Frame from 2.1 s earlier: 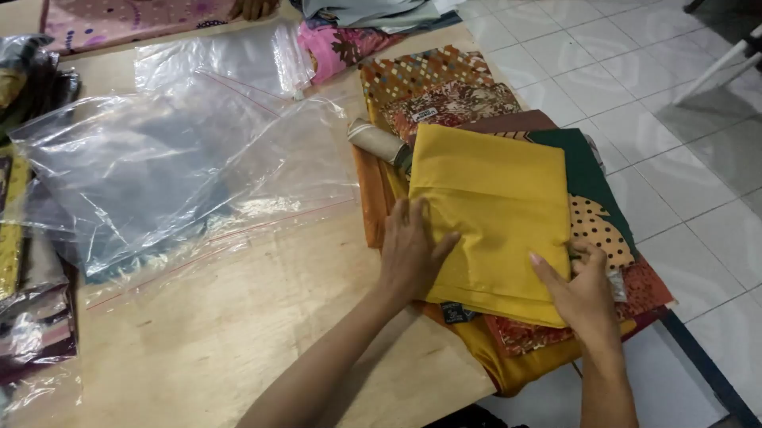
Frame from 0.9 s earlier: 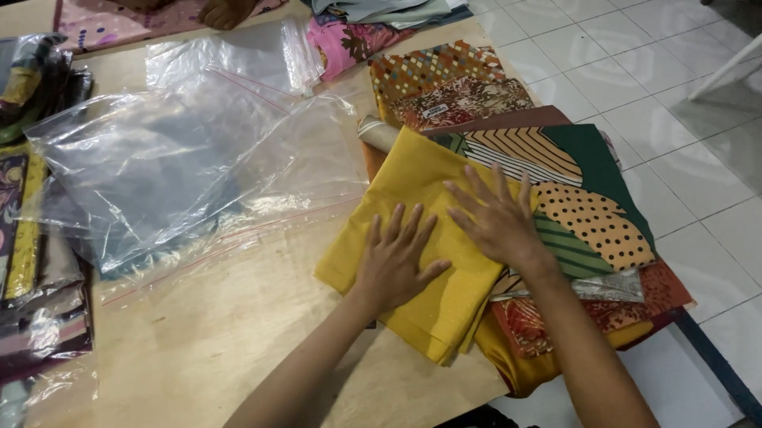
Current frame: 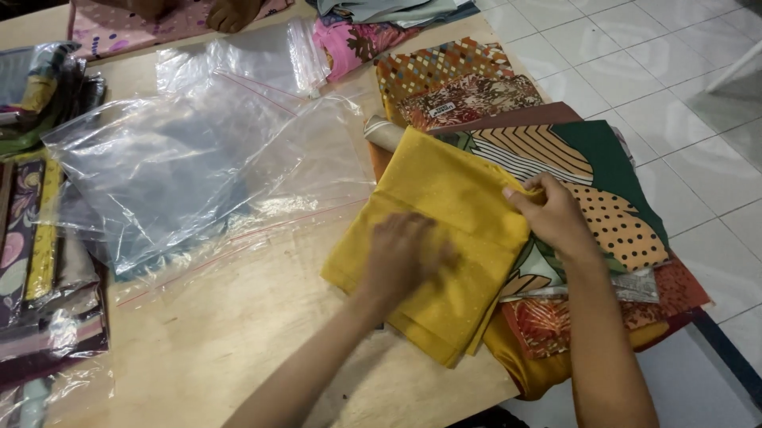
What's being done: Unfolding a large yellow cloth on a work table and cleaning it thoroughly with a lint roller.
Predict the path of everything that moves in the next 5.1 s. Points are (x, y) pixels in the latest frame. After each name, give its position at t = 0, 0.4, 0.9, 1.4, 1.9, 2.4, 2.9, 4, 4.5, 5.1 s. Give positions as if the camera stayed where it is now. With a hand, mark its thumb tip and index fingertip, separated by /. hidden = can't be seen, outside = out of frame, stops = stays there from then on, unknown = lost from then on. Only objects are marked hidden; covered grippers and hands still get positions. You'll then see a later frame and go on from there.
large yellow cloth: (429, 241) (431, 241) (431, 236) (432, 235) (432, 235) (418, 234) (415, 239) (377, 227) (328, 224) (315, 240)
left hand: (443, 253)/(434, 223) (510, 262)/(492, 251) (488, 229)/(487, 240) (474, 218)/(475, 228) (474, 217)/(477, 227) (318, 169)/(326, 181) (329, 183)/(319, 187) (386, 224)/(370, 227) (155, 198)/(163, 219) (177, 262)/(132, 258)
right hand: (504, 197)/(523, 193) (553, 183)/(541, 185) (548, 188)/(533, 184) (514, 218)/(516, 200) (539, 184)/(507, 191) (499, 218)/(518, 197) (504, 204)/(514, 192) (479, 200)/(534, 167) (490, 207)/(560, 156) (515, 192)/(567, 172)

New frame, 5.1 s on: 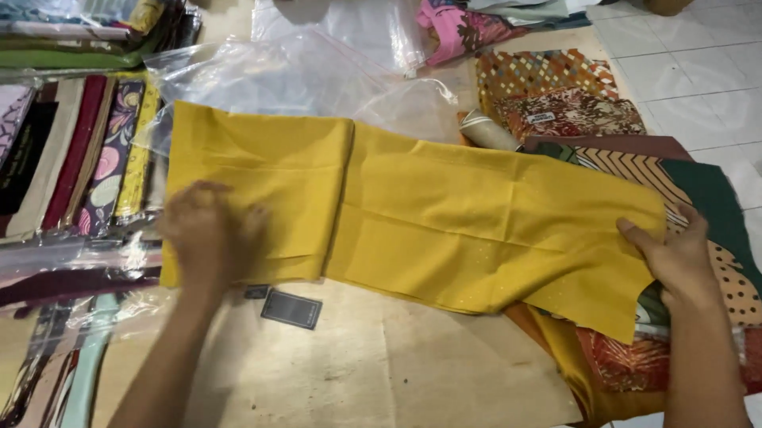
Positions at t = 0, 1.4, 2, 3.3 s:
large yellow cloth: (405, 220) (416, 217) (419, 219) (435, 225)
left hand: (264, 211)/(224, 198) (323, 174)/(322, 161) (303, 151)/(305, 161) (353, 142)/(343, 153)
right hand: (620, 216)/(680, 207) (615, 258)/(625, 278) (638, 251)/(640, 256) (675, 262)/(672, 260)

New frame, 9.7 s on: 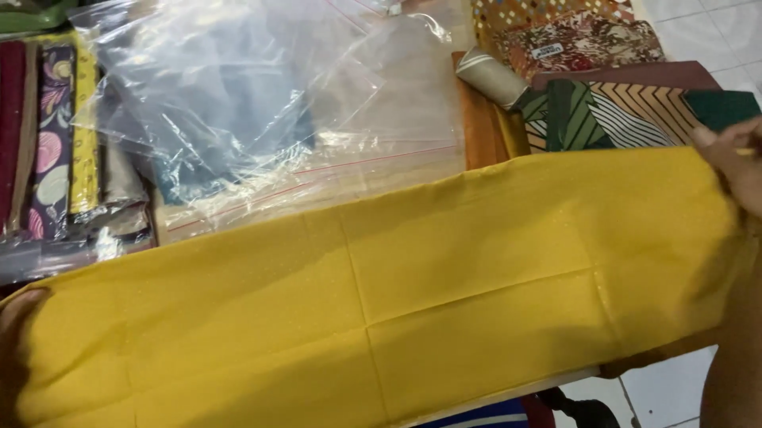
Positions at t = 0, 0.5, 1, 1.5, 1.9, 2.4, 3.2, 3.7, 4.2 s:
large yellow cloth: (369, 309) (376, 301) (409, 295) (444, 280) (460, 272) (459, 261) (470, 278) (428, 279) (427, 292)
left hand: (37, 361)/(38, 293) (56, 282)/(84, 276) (461, 200)/(450, 167) (592, 190)/(538, 185) (665, 181)/(612, 156) (647, 131)/(637, 126) (602, 225)/(601, 193) (551, 261)/(554, 202) (469, 247)/(464, 191)
right hand: (695, 133)/(715, 159) (722, 133)/(752, 158) (716, 183)/(748, 189) (732, 206)/outside (752, 180)/outside (757, 262)/(759, 265) (746, 263)/(756, 236) (646, 191)/(655, 153) (654, 189)/(667, 157)

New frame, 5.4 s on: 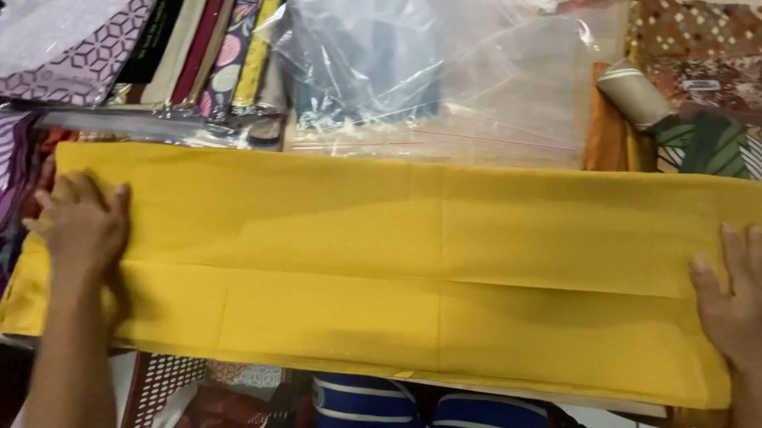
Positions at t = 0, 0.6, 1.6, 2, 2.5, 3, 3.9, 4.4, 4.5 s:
large yellow cloth: (411, 273) (346, 263) (310, 245) (336, 253) (372, 270) (393, 272) (428, 268) (441, 272) (453, 266)
left hand: (119, 183)/(75, 173) (328, 320)/(330, 278) (196, 230)/(167, 184) (97, 170)/(71, 152) (300, 219)/(292, 176) (365, 240)/(368, 194) (359, 235)/(371, 199) (355, 231)/(368, 197) (371, 217)/(370, 199)
right hand: (699, 267)/(729, 232) (328, 356)/(316, 309) (323, 342)/(312, 301) (320, 343)/(311, 299) (315, 344)/(309, 298) (393, 277)/(381, 234) (613, 233)/(610, 199) outside outside

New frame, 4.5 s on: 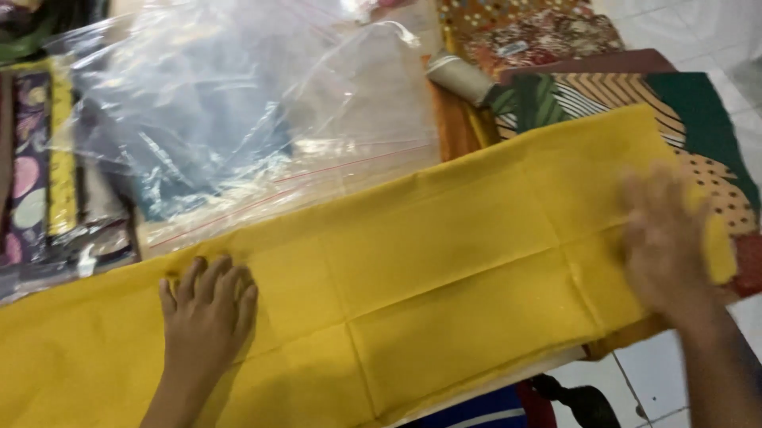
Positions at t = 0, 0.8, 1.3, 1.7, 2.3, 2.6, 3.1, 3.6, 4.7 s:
large yellow cloth: (345, 309) (438, 265) (427, 265) (414, 265) (413, 265) (408, 267) (402, 267) (395, 260) (414, 260)
lint roller: (464, 81) (464, 81) (464, 81) (464, 81) (464, 81) (464, 81) (463, 79) (452, 38) (639, 181)
left hand: (253, 290)/(245, 273) (602, 243)/(611, 197) (574, 197)/(564, 144) (584, 222)/(581, 167) (600, 246)/(607, 196) (598, 241)/(604, 196) (484, 136)/(487, 119) (535, 147)/(516, 142) (592, 224)/(594, 174)
right hand: (635, 226)/(627, 177) (678, 276)/(706, 227) (677, 250)/(709, 219) (626, 206)/(635, 170) (637, 135)/(647, 109) (535, 88)/(534, 63) (477, 119)/(496, 86) (458, 76)/(469, 48) (644, 224)/(660, 206)

